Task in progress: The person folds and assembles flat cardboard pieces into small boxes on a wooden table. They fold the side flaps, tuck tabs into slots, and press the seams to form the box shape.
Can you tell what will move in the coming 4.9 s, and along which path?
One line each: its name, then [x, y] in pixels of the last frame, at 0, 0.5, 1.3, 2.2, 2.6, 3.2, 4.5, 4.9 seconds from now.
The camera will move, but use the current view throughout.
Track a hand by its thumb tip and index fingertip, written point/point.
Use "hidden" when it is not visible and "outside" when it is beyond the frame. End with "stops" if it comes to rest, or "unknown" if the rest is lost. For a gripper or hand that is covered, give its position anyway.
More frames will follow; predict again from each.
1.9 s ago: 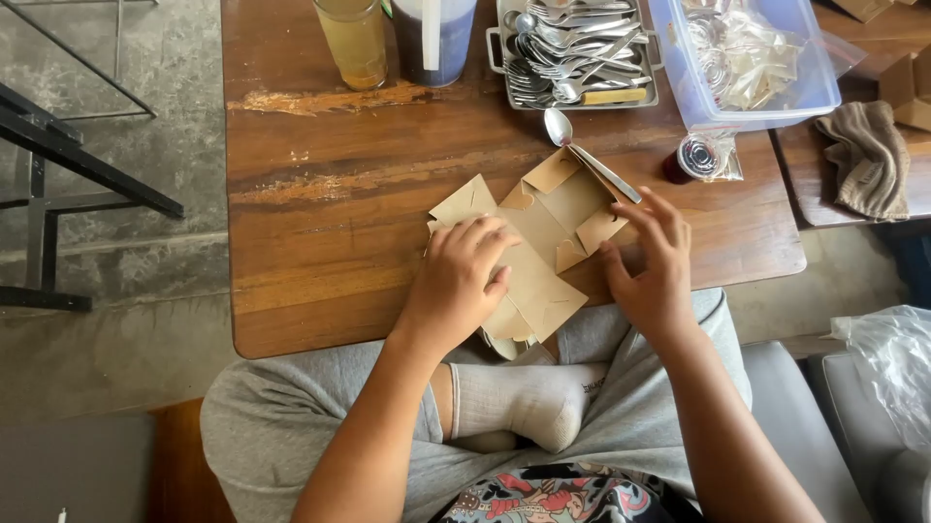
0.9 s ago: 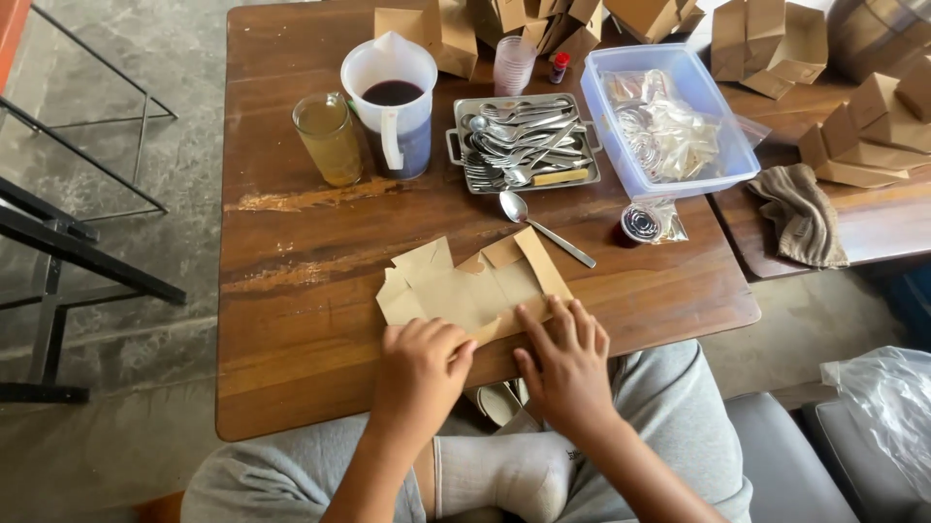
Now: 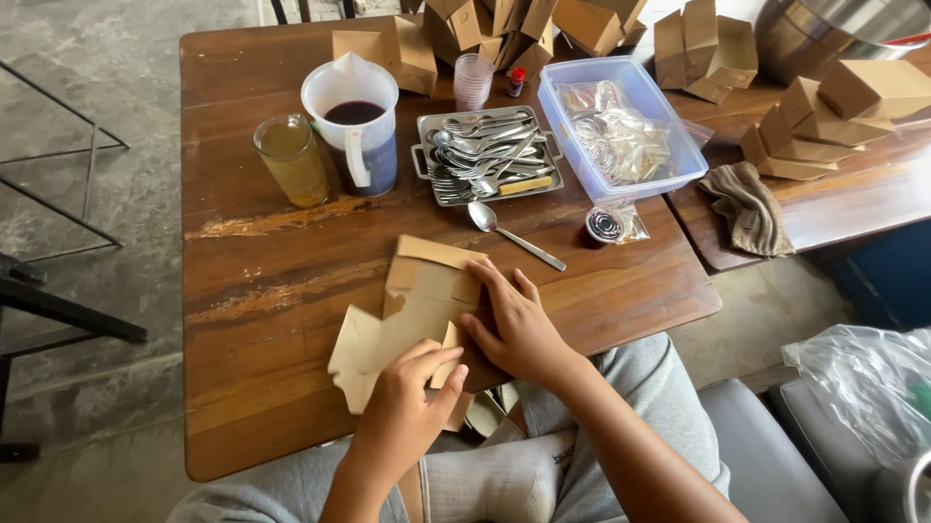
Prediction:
left hand: [463, 367]/[464, 352] [471, 392]/[463, 348] [465, 348]/[451, 309] [452, 360]/[448, 321] [451, 363]/[447, 321] [452, 362]/[440, 316] stops
right hand: [467, 318]/[470, 267] [459, 297]/[427, 254] [479, 347]/[474, 316] [501, 320]/[491, 315] [477, 346]/[472, 330] [487, 349]/[473, 331] [469, 350]/[452, 314] [490, 370]/[471, 331]

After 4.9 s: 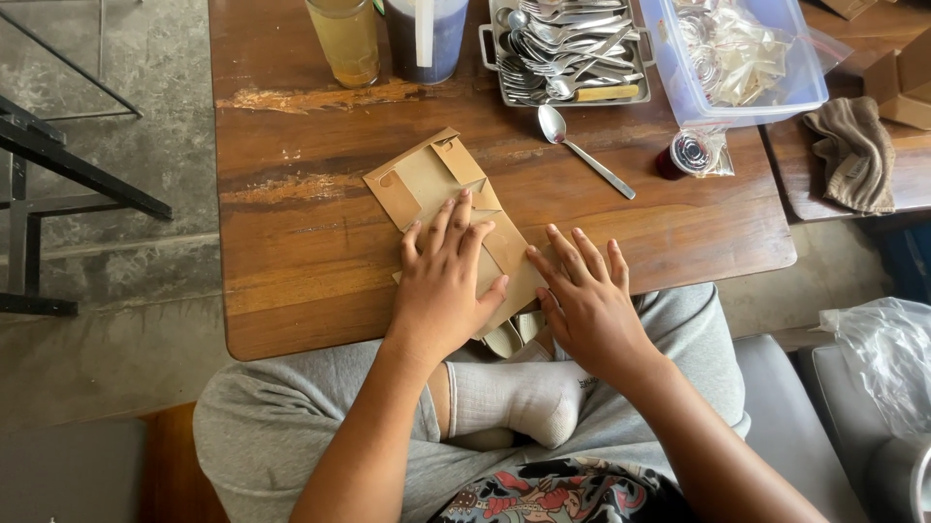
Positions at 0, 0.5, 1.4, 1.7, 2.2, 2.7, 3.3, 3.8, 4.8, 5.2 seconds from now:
right hand: [541, 293]/[526, 249] [540, 276]/[523, 244] [522, 257]/[502, 218] [535, 279]/[517, 238] [540, 301]/[531, 255] [530, 303]/[533, 251] [515, 306]/[531, 236] [485, 293]/[510, 212] [506, 323]/[527, 243] [512, 330]/[536, 251]

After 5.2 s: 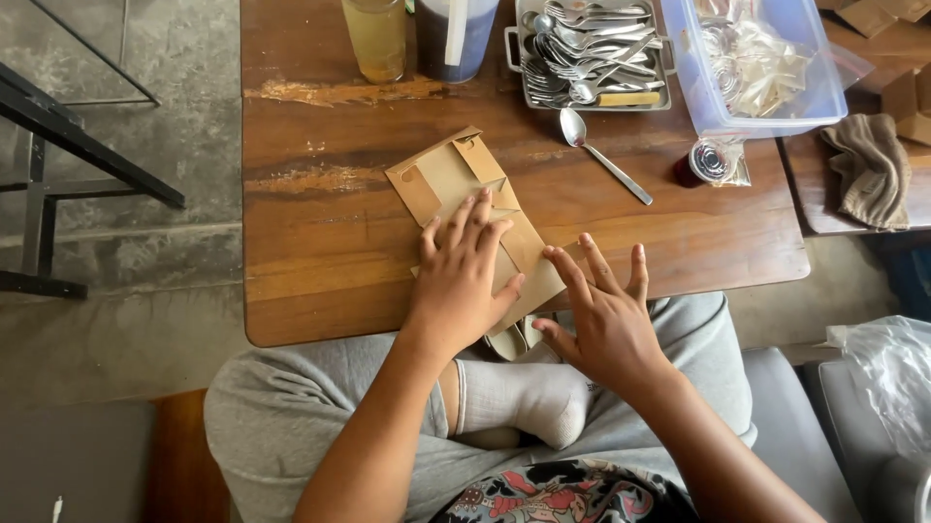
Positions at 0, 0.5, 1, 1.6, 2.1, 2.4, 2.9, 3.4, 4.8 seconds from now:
left hand: [519, 280]/[507, 229] [518, 282]/[507, 228] [517, 286]/[508, 226] [519, 279]/[510, 227] [518, 280]/[510, 227] [519, 282]/[511, 226] [518, 280]/[508, 229] [520, 279]/[510, 230] [414, 242]/[450, 224]
right hand: [527, 328]/[554, 251] [514, 299]/[539, 226] [506, 286]/[529, 214] [534, 324]/[558, 255] [514, 295]/[537, 225] [500, 283]/[525, 212] [516, 311]/[542, 234] [526, 333]/[557, 255] [475, 348]/[488, 290]

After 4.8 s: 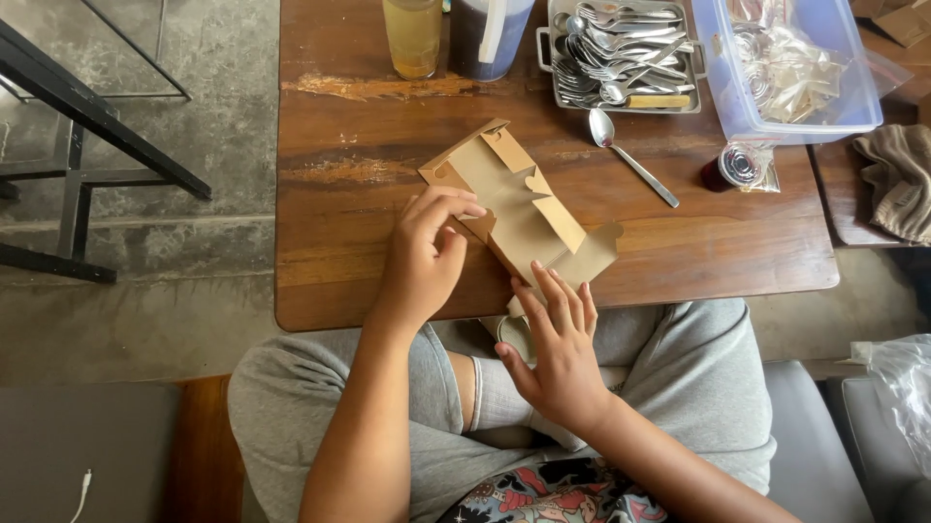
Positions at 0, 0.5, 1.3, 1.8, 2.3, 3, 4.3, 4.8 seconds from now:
left hand: [445, 234]/[482, 218] [478, 249]/[505, 223] [488, 242]/[505, 236] [485, 243]/[503, 233] [486, 242]/[501, 232] [488, 245]/[486, 227] [487, 233]/[487, 229] [487, 233]/[488, 228]
right hand: [500, 342]/[514, 286] [512, 324]/[532, 265] [508, 362]/[522, 292] [529, 345]/[536, 279] [519, 336]/[528, 274] [505, 306]/[510, 255] [527, 331]/[530, 276] [529, 323]/[530, 274]

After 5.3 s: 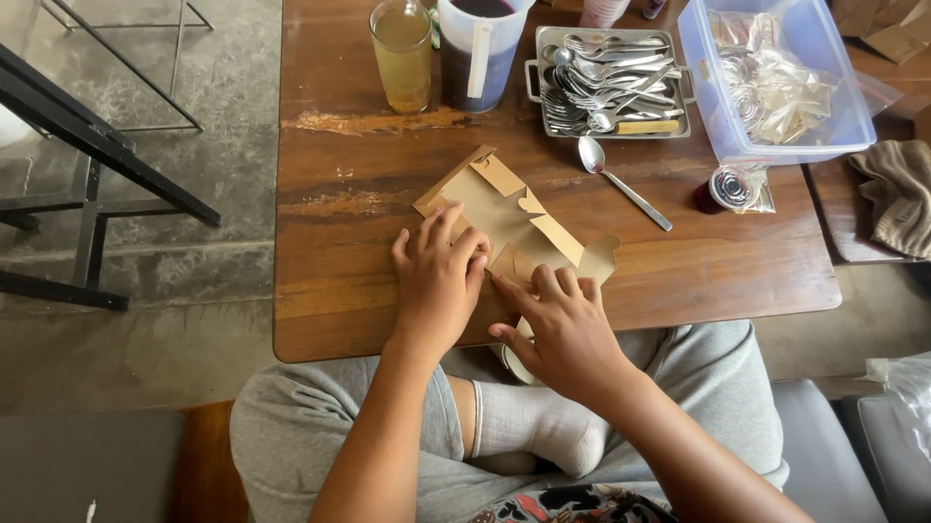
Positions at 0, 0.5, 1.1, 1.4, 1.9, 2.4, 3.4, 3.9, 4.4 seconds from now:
right hand: [496, 330]/[498, 278] [491, 324]/[496, 285] [520, 342]/[514, 297] [527, 353]/[526, 310] [516, 345]/[521, 301] [491, 320]/[494, 278] [527, 348]/[525, 309] [500, 318]/[496, 282] [496, 319]/[490, 270]

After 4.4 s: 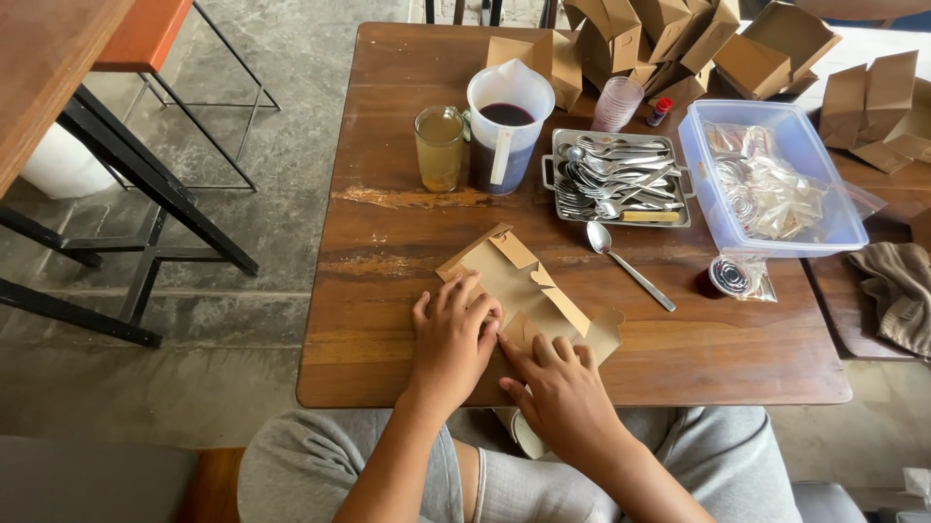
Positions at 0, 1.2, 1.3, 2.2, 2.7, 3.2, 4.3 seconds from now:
right hand: [504, 383]/[501, 335] [525, 407]/[528, 367] [521, 398]/[525, 361] [520, 394]/[517, 356] [542, 420]/[532, 376] [524, 395]/[525, 370] [542, 418]/[536, 375]

